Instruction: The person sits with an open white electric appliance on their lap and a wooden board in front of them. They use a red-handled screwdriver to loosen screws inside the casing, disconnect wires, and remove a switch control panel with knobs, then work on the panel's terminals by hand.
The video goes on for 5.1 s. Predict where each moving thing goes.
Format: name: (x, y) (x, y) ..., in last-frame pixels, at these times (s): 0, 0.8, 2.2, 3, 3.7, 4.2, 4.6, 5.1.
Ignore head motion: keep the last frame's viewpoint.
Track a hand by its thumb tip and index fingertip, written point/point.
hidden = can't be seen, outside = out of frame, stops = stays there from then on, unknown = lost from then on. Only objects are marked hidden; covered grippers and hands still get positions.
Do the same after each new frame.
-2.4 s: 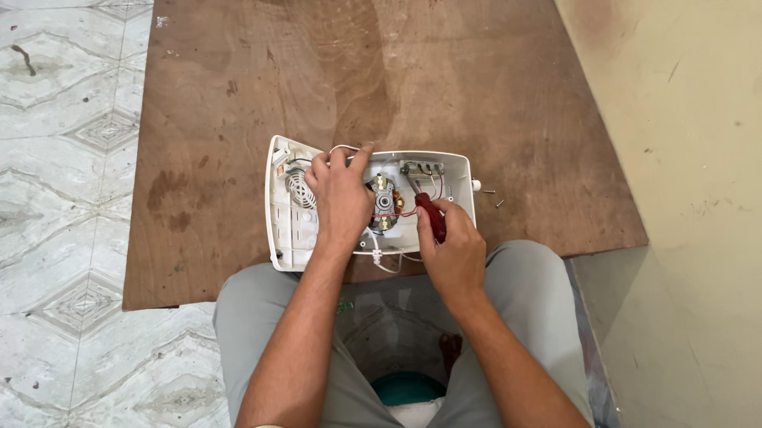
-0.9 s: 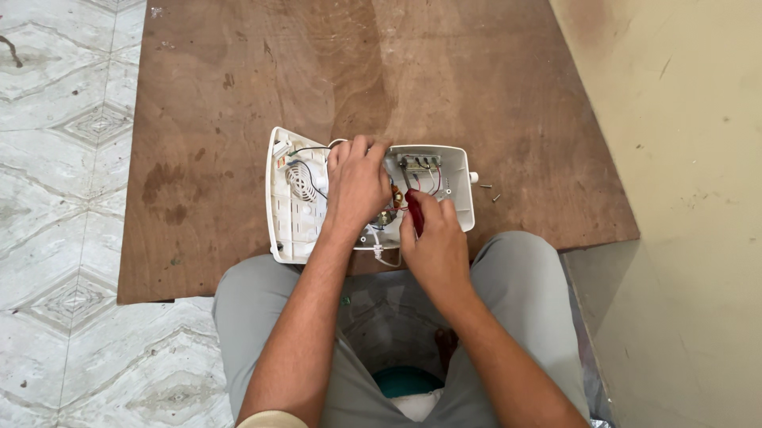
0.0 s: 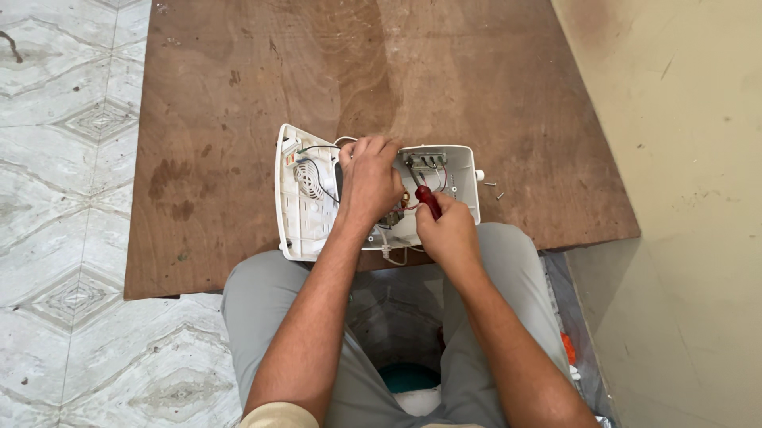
left hand: (390, 170)/(399, 144) (391, 160)/(400, 151) (391, 161)/(400, 151) (387, 164)/(396, 152) (390, 165)/(399, 160) (391, 163)/(399, 147) (389, 164)/(398, 146) (392, 166)/(405, 160)
right hand: (423, 202)/(424, 202) (424, 199)/(419, 209) (420, 208)/(429, 196) (421, 217)/(430, 197) (419, 210)/(433, 191) (431, 208)/(431, 186) (428, 204)/(433, 182) (425, 200)/(433, 204)

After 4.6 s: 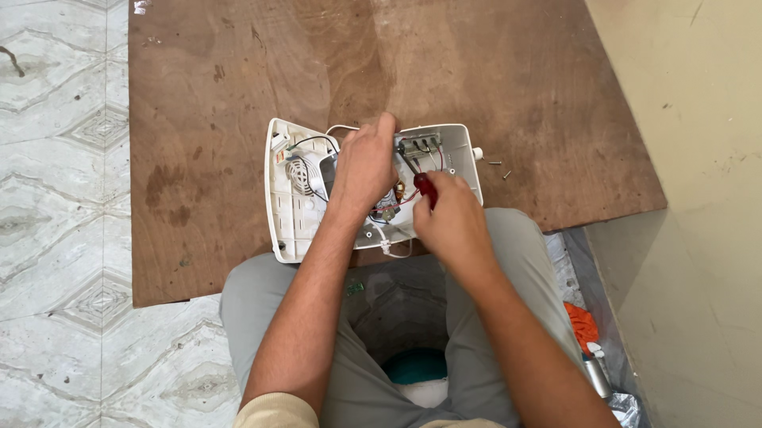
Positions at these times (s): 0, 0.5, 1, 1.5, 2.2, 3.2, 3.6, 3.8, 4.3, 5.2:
red-handled screwdriver: (421, 182) (421, 183) (419, 185) (417, 190) (418, 189) (423, 195) (425, 198) (427, 197) (421, 197) (420, 204)
left hand: (382, 154)/(390, 134) (386, 156)/(398, 148) (393, 159)/(396, 156) (392, 159)/(393, 155) (393, 162)/(394, 156) (397, 167)/(395, 157) (404, 170)/(397, 153) (403, 181)/(396, 158) (397, 159)/(397, 153) (394, 162)/(395, 153)
right hand: (425, 194)/(429, 171) (422, 190)/(432, 193) (423, 197)/(435, 195) (419, 198)/(430, 208) (423, 212)/(428, 181) (419, 171)/(413, 183) (414, 171)/(415, 170) (419, 170)/(414, 179) (405, 172)/(413, 172) (406, 165)/(407, 181)

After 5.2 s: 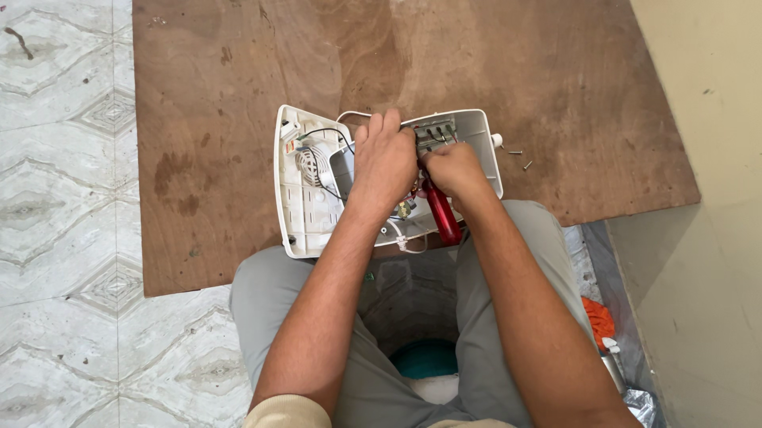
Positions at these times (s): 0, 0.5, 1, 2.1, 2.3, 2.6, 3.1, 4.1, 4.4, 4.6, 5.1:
red-handled screwdriver: (433, 196) (431, 205) (443, 186) (432, 179) (431, 180) (432, 179) (431, 189) (450, 214) (500, 163) (506, 163) (492, 168)
left hand: (408, 152)/(408, 143) (407, 149)/(407, 143) (410, 153)/(409, 145) (403, 152)/(405, 142) (404, 151)/(406, 142) (404, 151)/(406, 143) (410, 157)/(405, 142) (399, 147)/(410, 135) (399, 137)/(408, 122) (411, 137)/(410, 95) (454, 156)/(428, 113)
right hand: (420, 155)/(420, 172) (420, 160)/(427, 158) (434, 139)/(425, 152) (426, 186)/(417, 176) (425, 190)/(416, 181) (425, 188)/(416, 181) (426, 168)/(417, 179) (429, 177)/(436, 174) (500, 133)/(481, 138) (514, 131)/(490, 152) (499, 185)/(509, 160)

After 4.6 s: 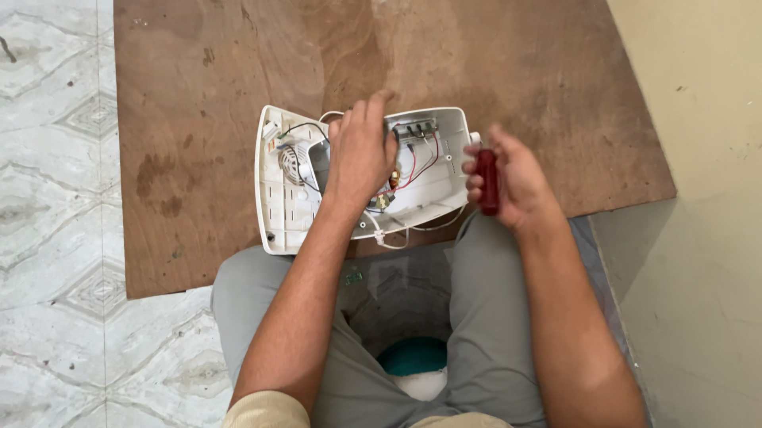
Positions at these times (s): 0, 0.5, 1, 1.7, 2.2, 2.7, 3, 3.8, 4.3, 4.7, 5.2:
red-handled screwdriver: (486, 160) (472, 165) (475, 168) (467, 166) (465, 170) (464, 167) (469, 164) (423, 141) (406, 141) (446, 197) (373, 153)
left hand: (391, 135)/(389, 94) (434, 154)/(406, 112) (417, 150)/(405, 109) (414, 154)/(404, 109) (415, 158)/(414, 108) (413, 159)/(413, 110) (415, 154)/(411, 107) (432, 152)/(428, 128) (412, 136)/(413, 131) (448, 196)/(448, 220) (395, 143)/(395, 148)
right hand: (493, 128)/(470, 150) (478, 182)/(488, 157) (482, 176)/(483, 165) (468, 175)/(475, 158) (469, 184)/(478, 171) (467, 186)/(474, 168) (474, 181)/(476, 156) (430, 170)/(434, 150) (436, 171)/(436, 149) (515, 140)/(399, 188) (489, 136)/(447, 150)

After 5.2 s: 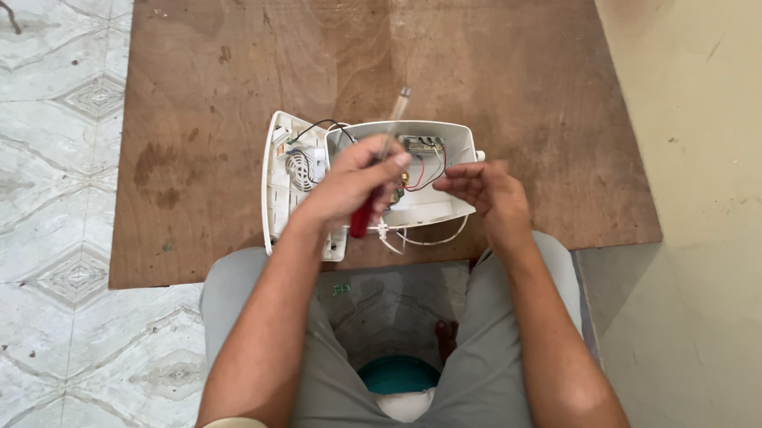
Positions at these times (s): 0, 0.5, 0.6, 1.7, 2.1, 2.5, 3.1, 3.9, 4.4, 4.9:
red-handled screwdriver: (381, 166) (373, 141) (368, 141) (376, 143) (375, 141) (371, 141) (370, 144) (376, 146) (369, 144) (360, 142)
left hand: (404, 159)/(403, 164) (384, 167)/(367, 113) (379, 164)/(361, 107) (385, 168)/(370, 139) (384, 166)/(369, 136) (381, 165)/(366, 137) (381, 165)/(366, 135) (383, 167)/(365, 138) (377, 167)/(363, 137) (370, 164)/(357, 133)
right hand: (495, 162)/(452, 171) (425, 221)/(427, 218) (424, 229)/(426, 223) (431, 224)/(443, 212) (424, 228)/(436, 213) (427, 215)/(435, 204) (444, 196)/(440, 190) (427, 205)/(436, 198) (438, 205)/(439, 203) (496, 188)/(498, 190)

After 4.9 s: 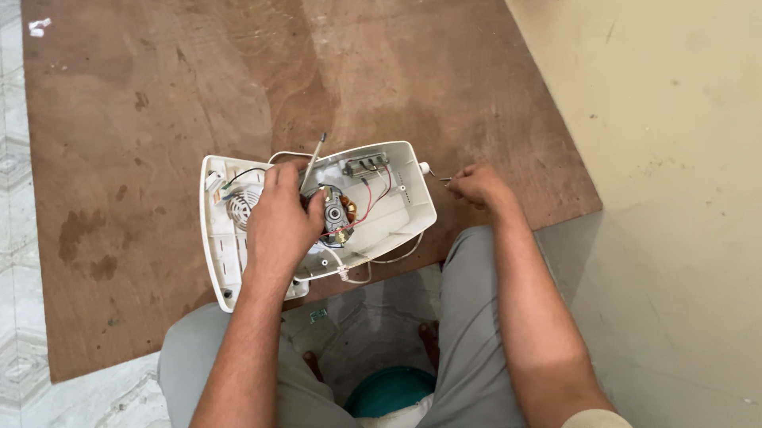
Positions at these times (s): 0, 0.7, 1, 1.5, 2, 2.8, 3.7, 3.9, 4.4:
red-handled screwdriver: (307, 174) (308, 172) (310, 169) (303, 172) (295, 177) (434, 164) (427, 178) stops
left hand: (322, 194)/(302, 164) (325, 192)/(303, 164) (325, 193)/(303, 165) (323, 194)/(301, 167) (313, 165)/(316, 161) (375, 165)/(364, 125) (364, 168)/(369, 140) stops
right hand: (452, 187)/(454, 189) (445, 170)/(453, 178) (424, 145)/(423, 146) (352, 214)/(352, 211) (329, 233)/(333, 214) (441, 173)/(439, 160) (432, 184)/(431, 172) stops

